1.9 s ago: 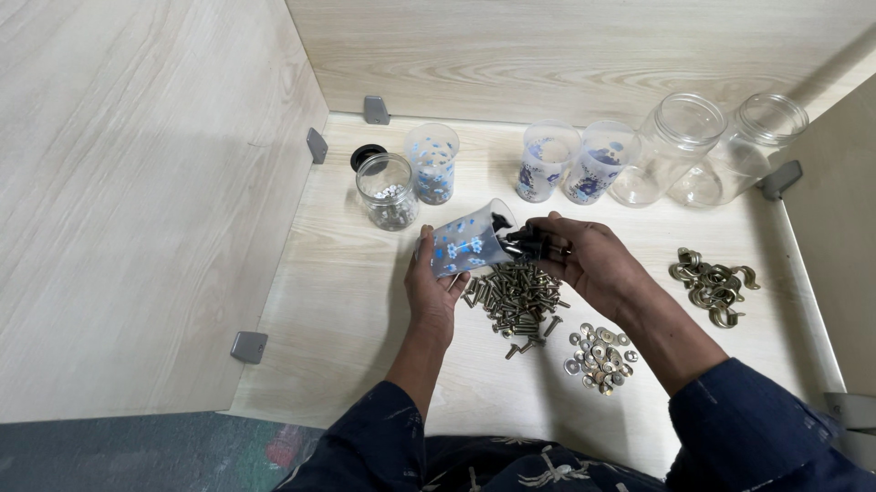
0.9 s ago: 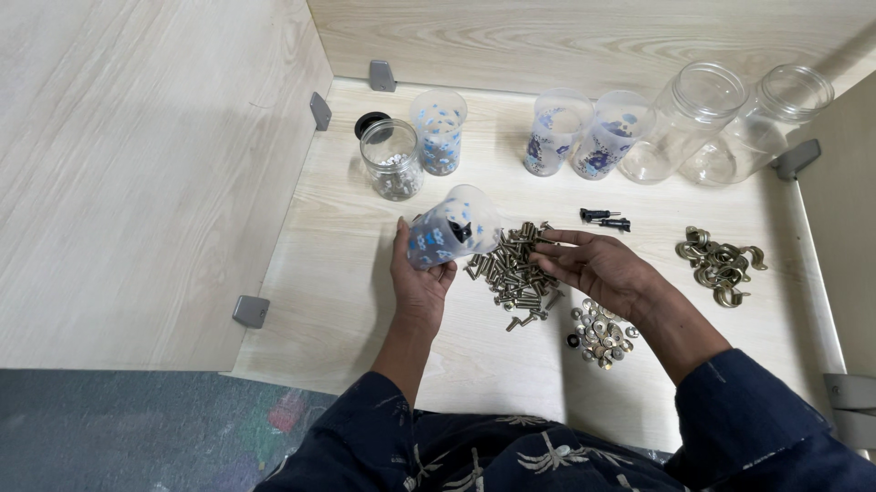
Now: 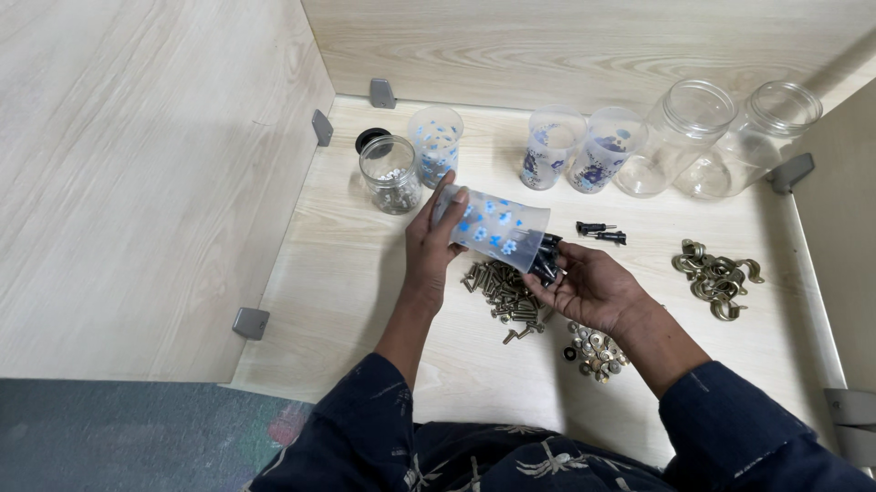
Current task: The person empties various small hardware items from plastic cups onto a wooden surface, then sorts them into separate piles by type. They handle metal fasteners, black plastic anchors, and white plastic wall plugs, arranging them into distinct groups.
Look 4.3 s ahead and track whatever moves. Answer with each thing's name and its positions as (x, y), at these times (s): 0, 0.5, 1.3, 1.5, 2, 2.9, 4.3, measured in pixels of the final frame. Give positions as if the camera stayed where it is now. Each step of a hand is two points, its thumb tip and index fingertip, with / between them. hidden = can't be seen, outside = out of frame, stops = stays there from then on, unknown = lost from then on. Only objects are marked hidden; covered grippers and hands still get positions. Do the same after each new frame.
translucent cup with light blue flowers: (494, 227) (477, 233) (427, 216) (433, 215) (436, 214) (492, 219) (427, 236)
small bunch of black thumb screws: (547, 258) (548, 247) (596, 237) (598, 230) stops
bunch of black thumb screws: hidden hidden hidden hidden hidden (555, 251) (603, 222)
left hand: (463, 197)/(453, 173) (435, 224)/(438, 213) (378, 219)/(403, 213) (382, 217)/(408, 216) (385, 215)/(408, 209) (461, 198)/(461, 193) (387, 231)/(392, 237)
right hand: (559, 240)/(549, 252) (557, 223)/(538, 231) (594, 241)/(597, 237) (586, 232)/(598, 215) (605, 240)/(604, 215) (575, 228)/(554, 230) (632, 222)/(615, 227)

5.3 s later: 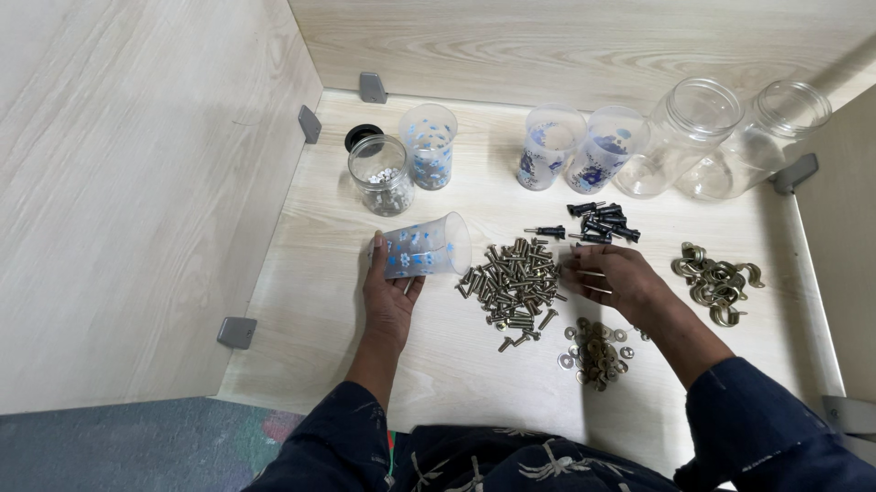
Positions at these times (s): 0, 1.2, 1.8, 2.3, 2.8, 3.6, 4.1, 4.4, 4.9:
translucent cup with light blue flowers: (424, 247) (493, 185) (496, 124) stops
translucent cup with light blue flowers: (428, 146) (428, 146) (428, 146) (428, 146) (453, 208) (477, 254) (442, 249) (390, 247) (407, 255)
white plastic cable clip: hidden hidden hidden hidden hidden (538, 262) (545, 274) (558, 272) (541, 262)
left hand: (382, 241)/(388, 242) (440, 203)/(452, 216) (433, 198)/(435, 203) (431, 202)/(436, 206) (396, 211)/(424, 225) (440, 239)/(438, 222) (390, 253)/(422, 253) (353, 263)/(396, 251) (360, 266)/(399, 258)
right hand: (586, 254)/(571, 263) (480, 224)/(506, 182) (475, 190)/(491, 169) (446, 165)/(446, 125) (473, 245)/(473, 231) (546, 250)/(522, 249) (550, 257)/(527, 254) (566, 258)/(537, 262) (530, 266)/(522, 253)

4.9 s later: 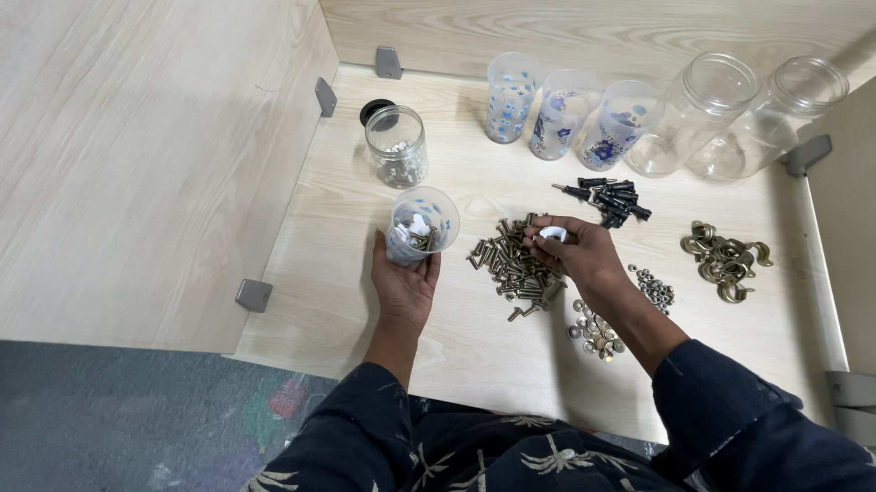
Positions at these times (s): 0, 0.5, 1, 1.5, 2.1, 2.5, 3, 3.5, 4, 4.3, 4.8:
translucent cup with light blue flowers: (420, 227) (424, 228) (426, 232) (426, 224) (363, 225) (360, 231) (361, 232) (416, 228) (501, 218) (499, 214) (473, 212)
white plastic cable clip: (553, 234) (553, 224) (593, 257) (611, 280) (510, 241) (455, 220) (436, 224) hidden hidden hidden hidden
left hand: (375, 234)/(413, 229) (376, 234)/(412, 230) (378, 237)/(414, 233) (381, 226)/(417, 224) (319, 234)/(358, 224) (312, 239)/(348, 228) (313, 239)/(350, 229) (364, 217)/(373, 206) (475, 200)/(458, 170) (465, 198)/(453, 172) (431, 212)/(430, 201)
right hand: (542, 237)/(534, 225) (540, 234)/(533, 217) (616, 203)/(605, 229) (626, 261)/(592, 259) (482, 251)/(476, 241) (454, 234)/(444, 219) (438, 231)/(435, 199) (482, 203)/(465, 215) (547, 221)/(521, 224) (556, 219)/(537, 226) (549, 191)/(529, 199)

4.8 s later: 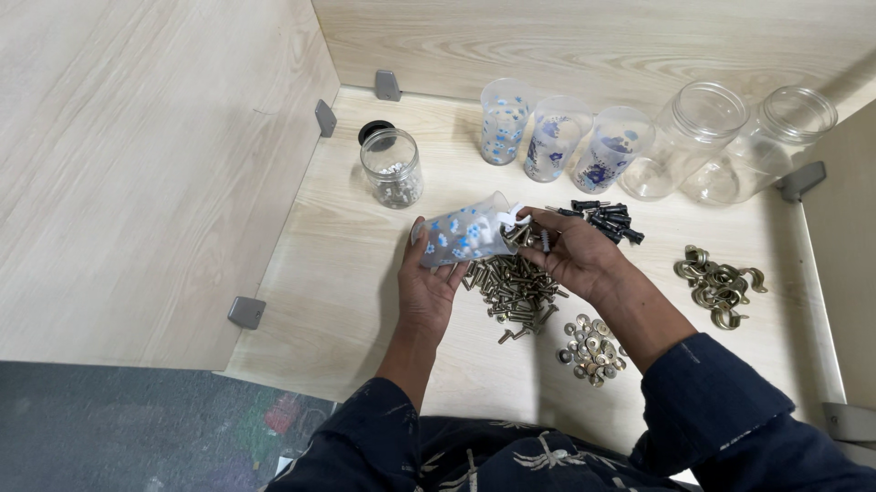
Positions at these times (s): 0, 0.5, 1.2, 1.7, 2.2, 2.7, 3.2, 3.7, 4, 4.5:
translucent cup with light blue flowers: (465, 232) (461, 229) (402, 234) (386, 240) (389, 242) (350, 243) (361, 249) (368, 249) (422, 241) (468, 238)
few brass bolts: (521, 235) (523, 234) (534, 262) (541, 266) hidden hidden hidden hidden hidden hidden
white plastic wall plug: (545, 241) (544, 245) (559, 276) (570, 278) (573, 275) (523, 258) (437, 246) (423, 267) stops
left hand: (423, 233)/(424, 221) (417, 231)/(432, 229) (357, 246)/(387, 242) (338, 251)/(372, 246) (342, 251)/(377, 247) (308, 257)/(349, 242) (313, 261)/(350, 249) (317, 256)/(352, 245) (383, 228)/(381, 210) (429, 225)/(424, 196)
right hand: (541, 213)/(521, 221) (552, 210)/(528, 214) (552, 268)/(531, 258) (562, 265)/(541, 258) (563, 259)/(539, 253) (533, 218)/(493, 239) (470, 206)/(446, 230) (467, 231)/(448, 239) (478, 237)/(453, 243) (521, 237)/(497, 242)

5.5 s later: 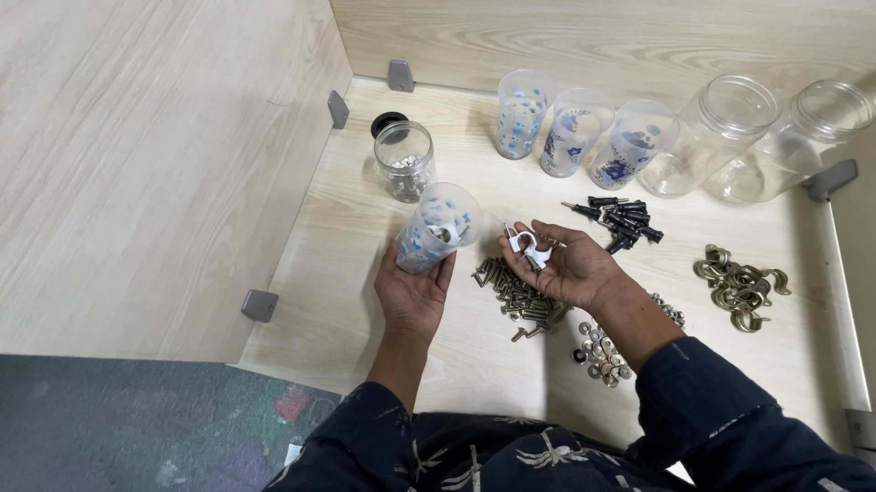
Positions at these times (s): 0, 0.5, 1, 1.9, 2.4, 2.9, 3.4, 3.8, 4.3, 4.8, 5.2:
translucent cup with light blue flowers: (438, 227) (399, 241) (403, 237) (363, 245) (369, 245) (368, 244) (430, 231) (480, 231) (464, 238) (403, 241) (394, 253)
few white cable clips: (528, 247) (542, 241) (555, 233) (482, 227) (433, 243) stops
handful of white cable clips and bolts: hidden hidden hidden hidden hidden hidden hidden hidden (530, 255) (552, 265) (544, 266)
left hand: (389, 240)/(419, 231) (363, 253)/(402, 240) (365, 252)/(398, 238) (320, 258)/(353, 242) (326, 256)/(358, 240) (325, 255)/(357, 240) (392, 216)/(392, 198) (458, 213)/(445, 182) (427, 224)/(424, 203) (352, 248)/(371, 238) (340, 259)/(362, 248)
right hand: (534, 222)/(518, 231) (541, 227)/(529, 230) (550, 220)/(547, 220) (488, 201)/(475, 210) (470, 201)/(456, 204) (480, 226)/(459, 216) (494, 216)/(466, 228) (529, 229)/(503, 230) (541, 232)/(523, 236) (572, 246)/(546, 245) (554, 237)/(535, 253)

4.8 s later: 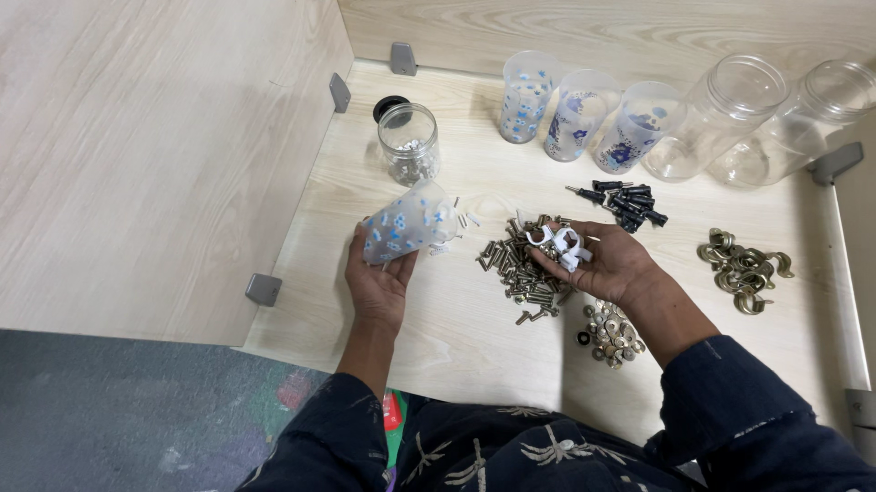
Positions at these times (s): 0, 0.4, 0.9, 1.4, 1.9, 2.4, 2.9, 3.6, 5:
translucent cup with light blue flowers: (408, 224) (399, 236) (398, 235) (371, 253) (378, 252) (379, 251) (379, 251) (381, 268) (381, 266)
handful of white cable clips and bolts: (560, 245) (551, 247) (530, 247) (520, 245) (520, 245) (520, 245) (520, 245) (520, 245) (511, 244)
white plastic wall plug: hidden hidden hidden (517, 294) (517, 294) (515, 300) (515, 261) (448, 238) (455, 228)
left hand: (358, 230)/(375, 221) (346, 241)/(367, 232) (344, 241)/(368, 234) (330, 258)/(363, 245) (329, 259)/(365, 247) stops
right hand: (578, 228)/(552, 227) (559, 221)/(540, 236) (553, 228)/(536, 232) (566, 314)/(564, 304) (511, 359)/(504, 345) (523, 313)/(527, 297) (525, 276)/(530, 265) (456, 245)/(460, 239) (532, 250)/(545, 242)

